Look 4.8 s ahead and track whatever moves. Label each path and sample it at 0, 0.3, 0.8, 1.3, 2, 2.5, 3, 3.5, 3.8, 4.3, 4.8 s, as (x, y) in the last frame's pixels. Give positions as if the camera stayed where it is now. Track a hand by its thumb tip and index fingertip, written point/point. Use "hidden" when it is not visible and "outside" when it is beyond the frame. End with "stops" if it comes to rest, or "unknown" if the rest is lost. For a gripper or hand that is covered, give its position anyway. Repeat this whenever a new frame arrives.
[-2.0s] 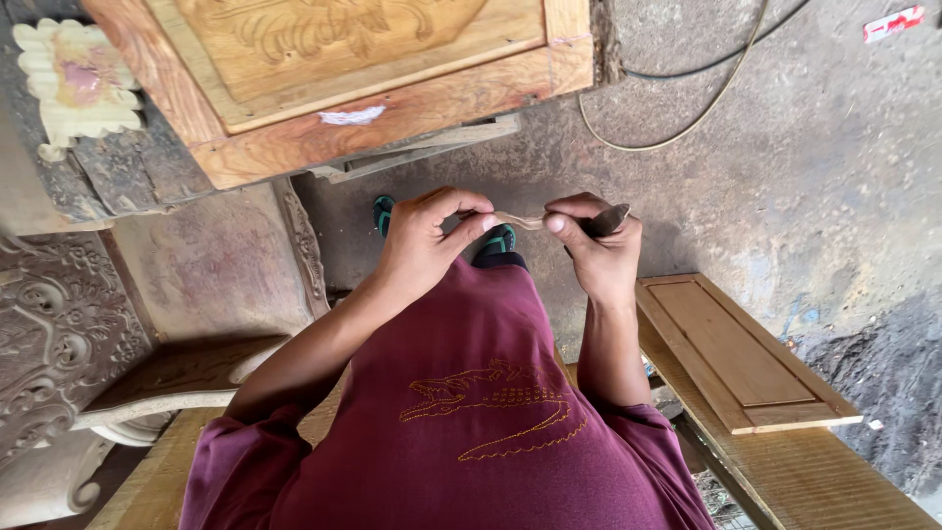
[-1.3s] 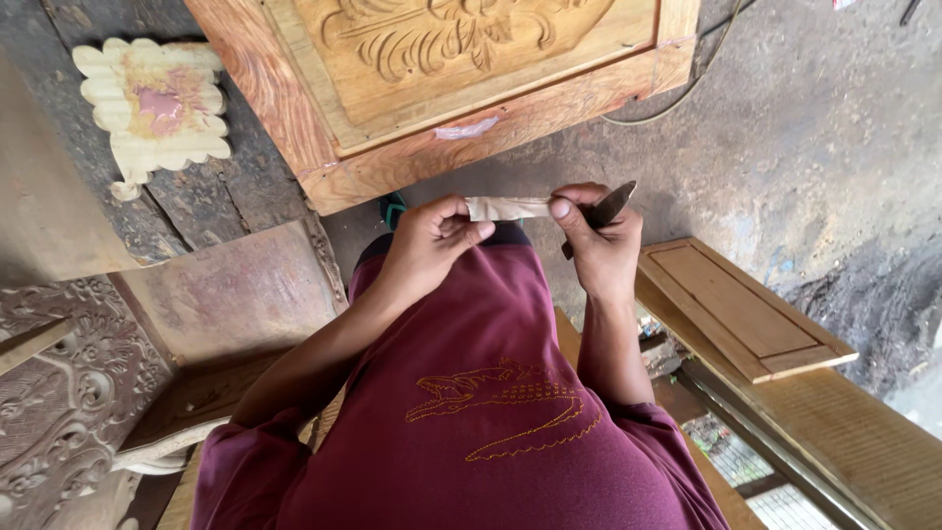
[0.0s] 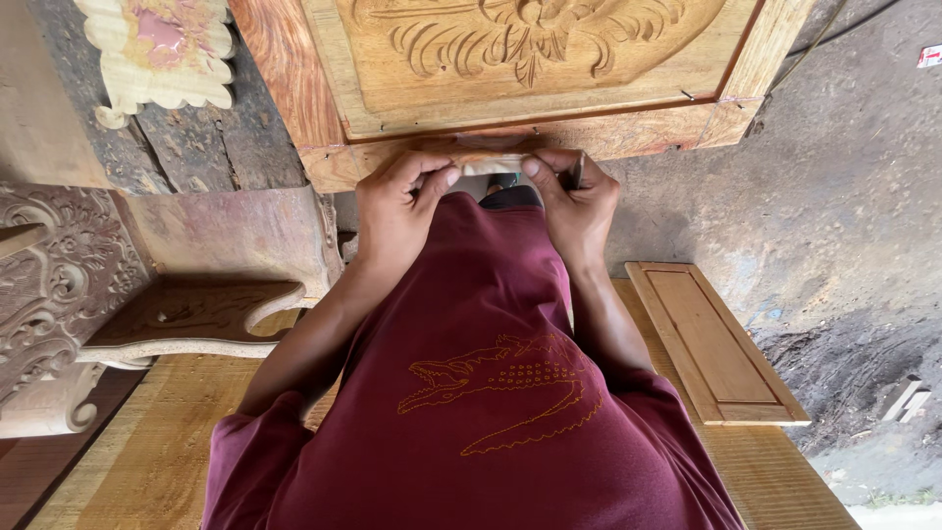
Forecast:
strip of grayish tape: (492, 165) (488, 144) stops
metal knife: (575, 172) (563, 161) (566, 159) (562, 159) (560, 180) (500, 212) (522, 204) (520, 197) (506, 194) (528, 186) (519, 194)
left hand: (455, 170)/(449, 163) (453, 151)/(440, 150) (455, 146)/(435, 152) (456, 145)/(437, 153) (455, 146)/(431, 134) (486, 199)/(479, 150) (453, 192)/(453, 152) (455, 190)/(439, 152) (492, 191)/(490, 146) (479, 191)/(468, 138) (486, 199)/(476, 141)
right hand: (529, 162)/(540, 158) (523, 144)/(536, 147) (522, 139)/(540, 156) (522, 139)/(544, 153) (540, 149)/(548, 135) (499, 199)/(492, 147) (540, 197)/(524, 147) (537, 189)/(521, 141) (513, 187)/(507, 137) (542, 184)/(534, 134) (524, 196)/(527, 132)

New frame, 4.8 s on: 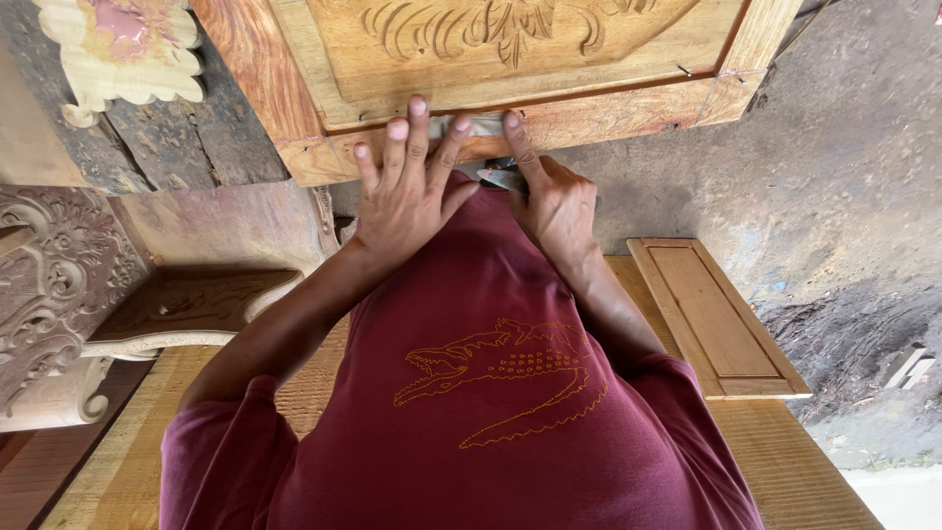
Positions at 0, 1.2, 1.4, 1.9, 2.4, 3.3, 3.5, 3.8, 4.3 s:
metal knife: (508, 181) (493, 196) (486, 190) (497, 185) (509, 189) (517, 205) (519, 211) stops
left hand: (475, 186)/(460, 127) (456, 189)/(430, 136) (455, 194)/(427, 135) (475, 196)/(456, 136) (467, 197)/(442, 136) (439, 173)/(443, 137) (424, 137)/(453, 115) (437, 132)/(439, 115) (429, 130)/(417, 123)
right hand: (515, 181)/(514, 116) (485, 186)/(475, 131) (473, 183)/(465, 135) (503, 180)/(492, 128) (525, 189)/(514, 129) (519, 189)/(520, 136) (525, 197)/(518, 143) (520, 201)/(509, 153) (507, 208)/(502, 159)

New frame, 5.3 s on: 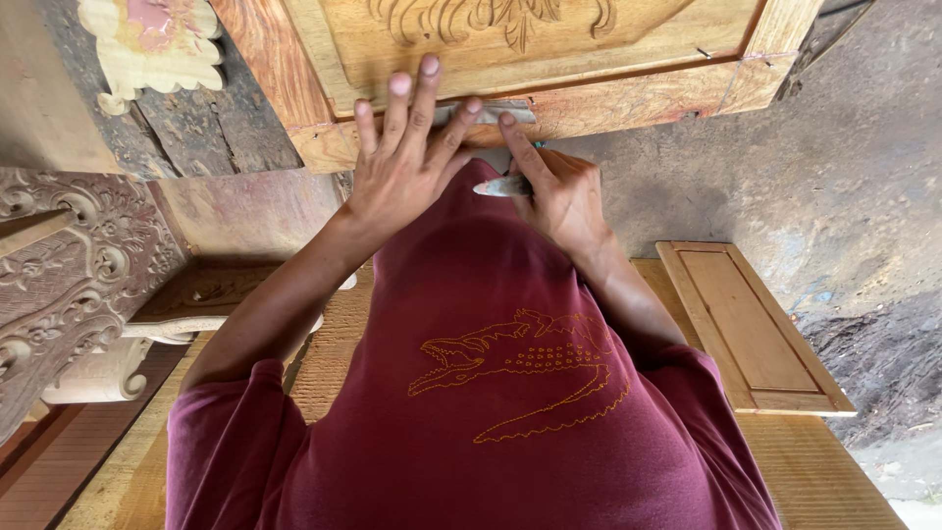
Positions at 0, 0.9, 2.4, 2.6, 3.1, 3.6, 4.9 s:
carved wooden cabinet door: (509, 29) (509, 29) (509, 29) (509, 29) (509, 29) (509, 29) outside
metal knife: (515, 185) (515, 173) (538, 189) (520, 186) (520, 185) (619, 218) (633, 187)
left hand: (466, 157)/(469, 107) (474, 177)/(459, 114) (486, 188)/(462, 125) (481, 178)/(461, 115) (454, 187)/(430, 134) (355, 185)/(350, 178) outside
right hand: (511, 173)/(509, 113) (513, 163)/(510, 109) (540, 180)/(543, 118) (523, 182)/(529, 120) (518, 177)/(531, 120) (602, 192)/(608, 186) (616, 178)/(589, 151)

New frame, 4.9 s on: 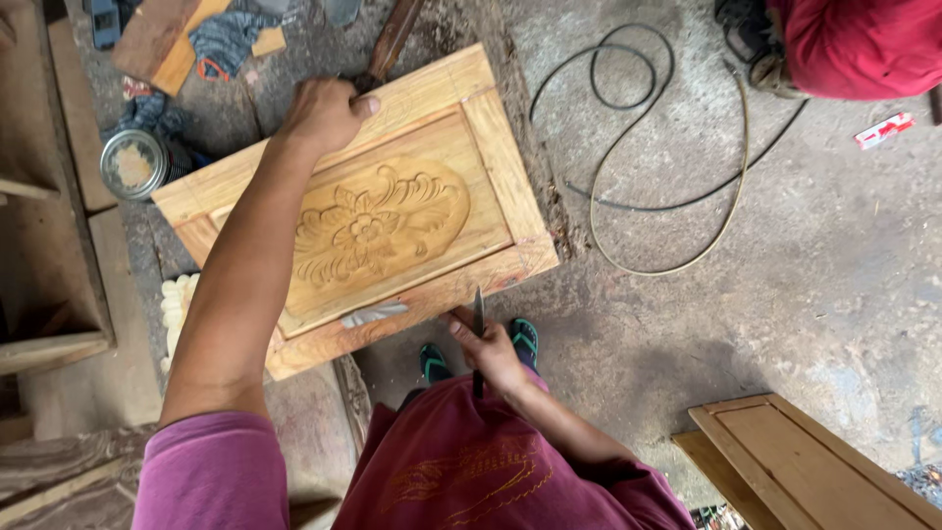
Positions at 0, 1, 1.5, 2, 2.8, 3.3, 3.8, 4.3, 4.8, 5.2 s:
carved wooden cabinet door: (362, 227) (255, 192) (277, 211) (239, 232) (266, 223) (295, 265) (356, 246) (363, 236) (399, 261) (401, 261)
strip of grayish tape: (374, 314) (478, 209) (474, 143) (437, 162) (369, 111) (341, 169) (410, 176) (382, 134) (398, 169) (400, 170)
metal knife: (478, 331) (650, 214) (466, 90) (413, 137) (507, 234) (540, 179) (580, 181) (570, 162) (568, 178) (566, 180)
left hand: (381, 100)/(352, 114) outside/(11, 172) (193, 273)/(194, 245) outside outside (53, 349)/(52, 329) (166, 303)/(166, 282) (170, 285)/(180, 277) (240, 302)/(246, 305) (244, 300)/(251, 304)
right hand: (453, 326)/(444, 316) (559, 152)/(608, 97) (406, 92)/(406, 40) (342, 116)/(334, 65) (473, 222)/(481, 198) (498, 179)/(502, 165) (536, 173)/(546, 150) (527, 162)/(536, 150) (532, 189)/(541, 184) (528, 185)/(540, 180)

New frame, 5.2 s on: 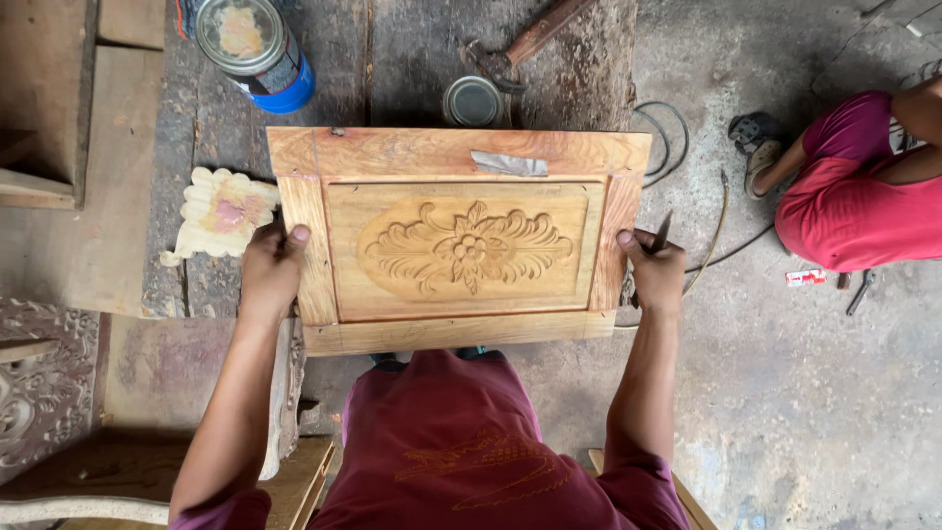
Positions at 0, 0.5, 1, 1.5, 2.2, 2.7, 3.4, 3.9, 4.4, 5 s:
carved wooden cabinet door: (468, 247) (467, 223) (463, 225) (465, 216) (456, 173) stops
strip of grayish tape: (509, 163) (509, 136) (504, 138) (508, 126) (510, 90) stops
metal knife: (658, 240) (657, 223) (652, 223) (664, 202) (655, 200) (700, 281) (673, 258) hidden hidden (457, 203)
scalloped wooden palette with pink putty: (224, 215) (224, 215) (224, 215) (224, 215) (224, 215) (224, 215) (224, 215) (224, 215) (224, 215) (161, 215)
left hand: (304, 227)/(301, 232) (299, 199)/(293, 197) (265, 191)/(234, 186) (297, 187)/(282, 189) (270, 150)/(260, 164) (344, 328)/(327, 320) (277, 382)/(251, 355) (189, 264)/(153, 234) (207, 266)/(189, 258) (148, 275)/(174, 268)
right hand: (623, 230)/(629, 228) (620, 214)/(626, 214) (618, 212)/(624, 209) (629, 202)/(630, 202) (656, 192)/(667, 180) (692, 250)/(687, 239) (656, 226)/(653, 218) (428, 215)/(435, 195) (391, 196)/(391, 181) (423, 194)/(419, 183)

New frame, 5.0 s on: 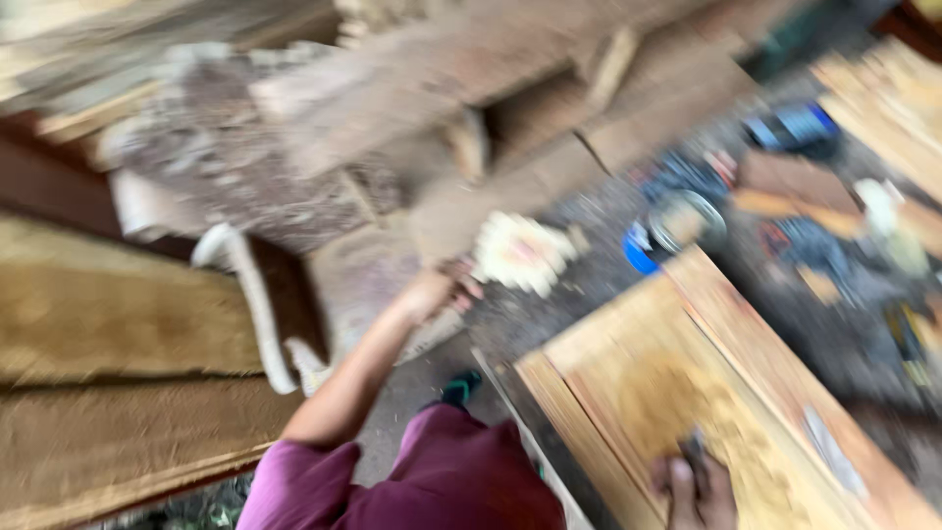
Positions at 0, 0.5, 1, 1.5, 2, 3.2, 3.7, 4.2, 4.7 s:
metal knife: (695, 459) (687, 458) (683, 459) (689, 436) (687, 443) (744, 509) (846, 499) (868, 477) (865, 477)
scalloped wooden palette with pink putty: (523, 253) (626, 273) (679, 356) (692, 376) (693, 386) (591, 225) (610, 217) (638, 235) (646, 239)
left hand: (466, 262)/(474, 268) (577, 335)/(581, 334) (613, 397)/(612, 388) (619, 412)/(616, 397) (619, 422)/(618, 399) (559, 289)/(563, 275) (583, 276)/(590, 261) (597, 291)/(605, 269) (604, 294)/(612, 273)
right hand: (675, 422)/(680, 412) (678, 466)/(693, 461) (676, 473)/(687, 459) (682, 464)/(694, 447) (683, 472)/(694, 455) (734, 523)/(745, 520) (832, 521)/(851, 510) (845, 500)/(874, 488) (832, 498)/(866, 481)

